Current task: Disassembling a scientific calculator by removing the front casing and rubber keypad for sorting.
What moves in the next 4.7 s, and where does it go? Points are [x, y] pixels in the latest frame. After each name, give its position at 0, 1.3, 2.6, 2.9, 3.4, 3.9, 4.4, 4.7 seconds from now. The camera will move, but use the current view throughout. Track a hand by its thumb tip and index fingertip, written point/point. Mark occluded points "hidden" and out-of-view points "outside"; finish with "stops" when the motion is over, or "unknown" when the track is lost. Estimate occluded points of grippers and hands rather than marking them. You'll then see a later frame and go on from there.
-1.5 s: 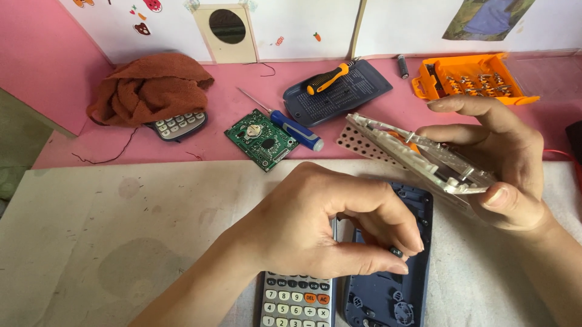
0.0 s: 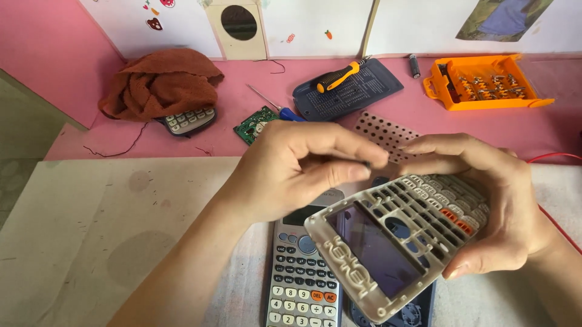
white calculator front casing: [400, 238] [385, 243] [390, 239] [401, 225] [402, 215] [401, 213] [396, 209] [384, 230]
left hand: [367, 177]/[380, 157] [357, 199]/[380, 202] [379, 208]/[376, 212] [345, 136]/[361, 156] [329, 211]/[341, 217] [354, 218]/[350, 208] [344, 207]/[363, 203] [367, 199]/[355, 196]
right hand: [453, 274]/[413, 145] [429, 279]/[392, 157] [435, 274]/[392, 156] [456, 258]/[409, 141] [459, 249]/[414, 139] [462, 248]/[409, 141] [453, 237]/[400, 152] [432, 257]/[388, 163]

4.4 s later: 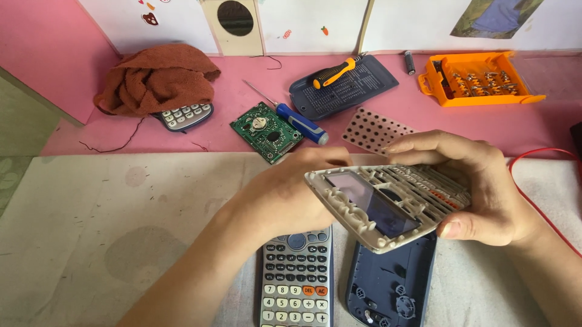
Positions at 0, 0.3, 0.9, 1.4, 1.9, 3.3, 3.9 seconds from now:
white calculator front casing: [389, 202] [378, 222] [380, 225] [379, 224] [373, 232] [384, 205] [392, 181]
left hand: [340, 201]/[357, 198] [361, 192]/[349, 190] [365, 170]/[373, 143] [357, 166]/[360, 136] [380, 213]/[392, 182] [348, 150]/[348, 139] [333, 152]/[353, 127]
right hand: [444, 227]/[394, 146] [424, 247]/[382, 157] [431, 248]/[384, 160] [425, 247]/[380, 165] [410, 257]/[376, 186] [416, 173]/[407, 144] [435, 149]/[428, 127]

